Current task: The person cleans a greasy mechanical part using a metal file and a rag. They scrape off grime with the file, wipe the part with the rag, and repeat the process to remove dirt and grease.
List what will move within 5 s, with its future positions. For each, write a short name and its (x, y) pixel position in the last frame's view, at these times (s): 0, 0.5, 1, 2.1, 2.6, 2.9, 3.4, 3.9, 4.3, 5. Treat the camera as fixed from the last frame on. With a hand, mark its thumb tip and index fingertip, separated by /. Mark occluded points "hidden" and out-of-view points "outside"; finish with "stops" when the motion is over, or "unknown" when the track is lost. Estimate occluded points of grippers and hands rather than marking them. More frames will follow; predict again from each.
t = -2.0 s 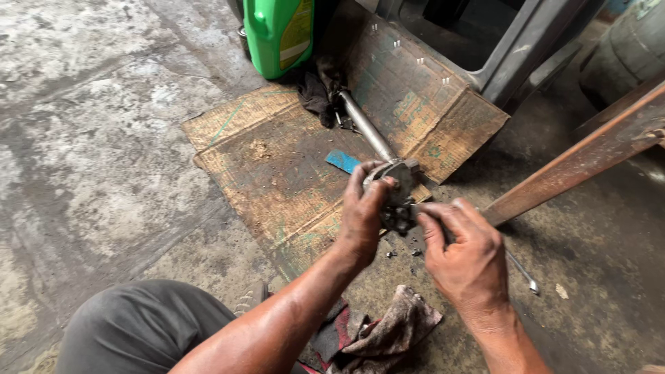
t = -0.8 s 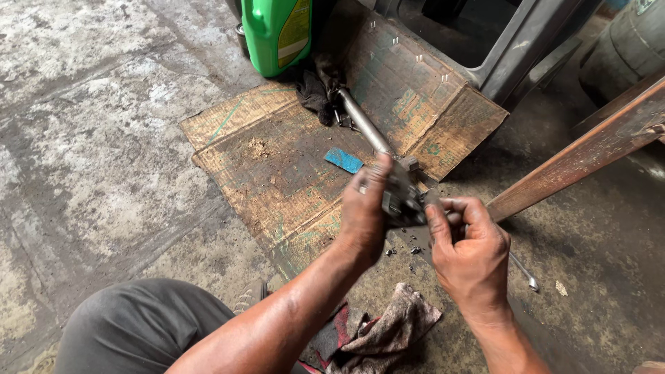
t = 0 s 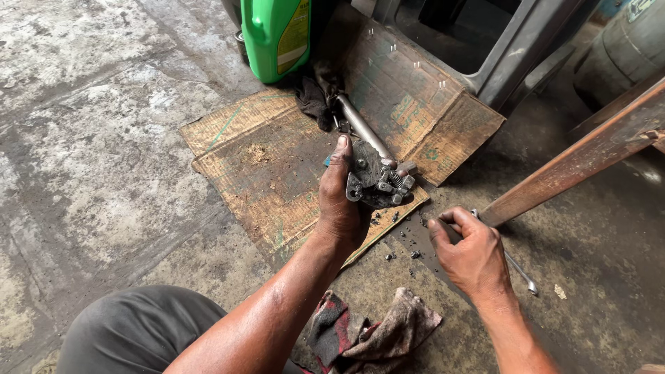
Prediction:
greasy metal mechanical part: (378, 181) (389, 178) (385, 187) (410, 201) (398, 199) (401, 198) (387, 188) (394, 199) (397, 203) (391, 195)
flat metal file: (449, 230) (456, 229) (451, 217) (444, 223) (426, 211) (423, 215) (439, 218) (425, 211) (424, 215) (435, 205)
left hand: (341, 140)/(378, 153) (358, 151)/(374, 158) (362, 160)/(370, 161) (418, 184)/(409, 179) (371, 155)/(400, 168) (389, 163)/(395, 175) (355, 155)/(376, 166) (377, 174)/(383, 175) (382, 177)/(387, 178) (362, 163)/(395, 166)
right hand: (434, 229)/(441, 234) (442, 233)/(442, 225) (450, 231)/(449, 202) (445, 230)/(440, 223) (436, 220)/(436, 210) (434, 225)/(435, 212) (445, 221)/(438, 221) (431, 220)/(433, 213) (420, 222)/(423, 213) (436, 221)/(432, 210)

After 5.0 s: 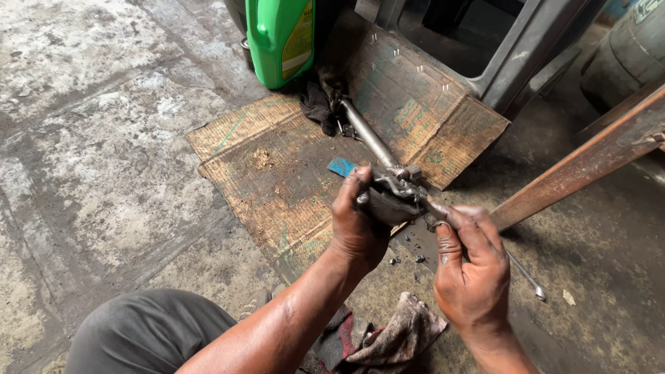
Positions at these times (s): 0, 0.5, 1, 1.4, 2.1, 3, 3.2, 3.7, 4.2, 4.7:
greasy metal mechanical part: (393, 199) (380, 189) (372, 187) (368, 185) (376, 193) (416, 207) (411, 203) (420, 204) (432, 204) (410, 196)
flat metal file: (436, 210) (457, 229) (464, 230) (451, 239) (413, 253) (429, 215) (427, 213) (437, 214) (466, 214) (460, 224)
left hand: (364, 168)/(396, 171) (348, 158)/(377, 163) (338, 159)/(360, 159) (335, 159)/(358, 159) (346, 162)/(358, 166) (389, 175)/(411, 171) (384, 172)/(403, 168) (391, 177)/(405, 174) (456, 215)/(436, 170) (373, 170)/(400, 154)
right hand: (438, 226)/(433, 215) (458, 232)/(459, 224) (438, 232)/(452, 237) (433, 237)/(431, 228) (430, 276)/(409, 253) (442, 243)/(443, 226) (442, 241)/(444, 228) (442, 242)/(444, 228) (458, 231)/(462, 221) (463, 237)/(473, 223)

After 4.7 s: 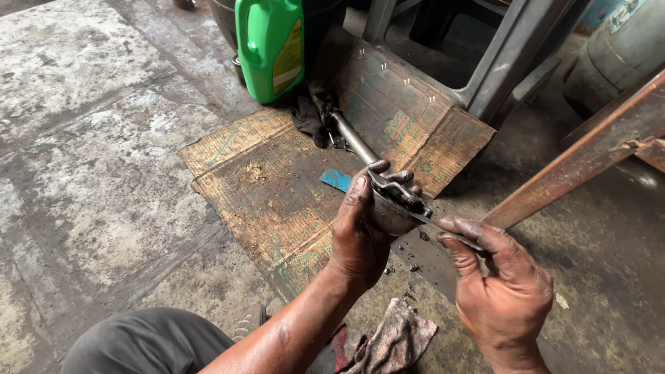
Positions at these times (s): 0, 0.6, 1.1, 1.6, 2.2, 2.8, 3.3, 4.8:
greasy metal mechanical part: (396, 205) (416, 216) (422, 213) (420, 212) (445, 238) (446, 228) (424, 218) (417, 214)
flat metal file: (445, 231) (439, 218) (442, 219) (457, 218) hidden hidden (505, 225) (486, 231)
left hand: (359, 180)/(386, 164) (391, 193)/(411, 174) (407, 203)/(414, 169) (430, 209)/(402, 162) (477, 288)/(426, 183) (478, 277)/(415, 168) (444, 266)/(414, 163) (437, 259)/(407, 163)
right hand: (448, 243)/(457, 230) (440, 241)/(443, 227) (451, 235)/(454, 222) (457, 238)/(456, 228) (431, 258)/(449, 238) (451, 255)/(456, 241) (517, 244)/(505, 209) (492, 239)/(494, 231)

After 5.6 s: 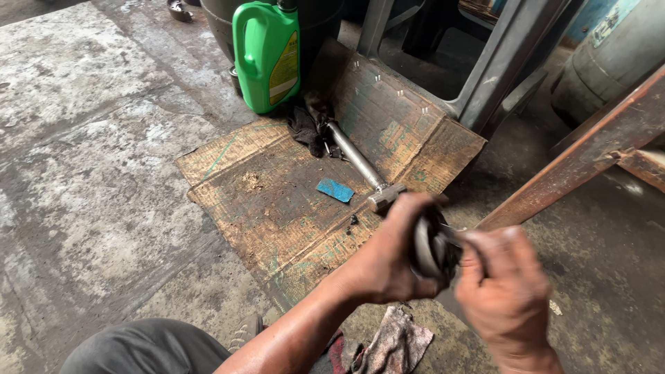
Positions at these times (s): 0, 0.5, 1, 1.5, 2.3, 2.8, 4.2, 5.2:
greasy metal mechanical part: (434, 245) (434, 240) (421, 255) (418, 257) (414, 256) (417, 257) (406, 273) (422, 269)
flat metal file: (455, 238) (505, 224) (479, 229) (471, 220) (454, 221) (444, 227) hidden hidden
dirty red and beige rag: (382, 344) (382, 344) (382, 344) (382, 344) (382, 344) (382, 344) (435, 241) (490, 255)
left hand: (439, 289)/(442, 197) (444, 297)/(430, 191) (436, 247)/(433, 220) (428, 244)/(425, 222) (427, 250)/(424, 221) (429, 250)/(423, 221) (412, 221)/(406, 242) (412, 220)/(431, 243)
right hand: (463, 243)/(468, 230) (511, 236)/(514, 215) (487, 240)/(489, 230) (475, 227)/(474, 221) (465, 227)/(466, 224) (454, 233)/(453, 235) (426, 237)/(419, 232) (496, 204)/(486, 201)

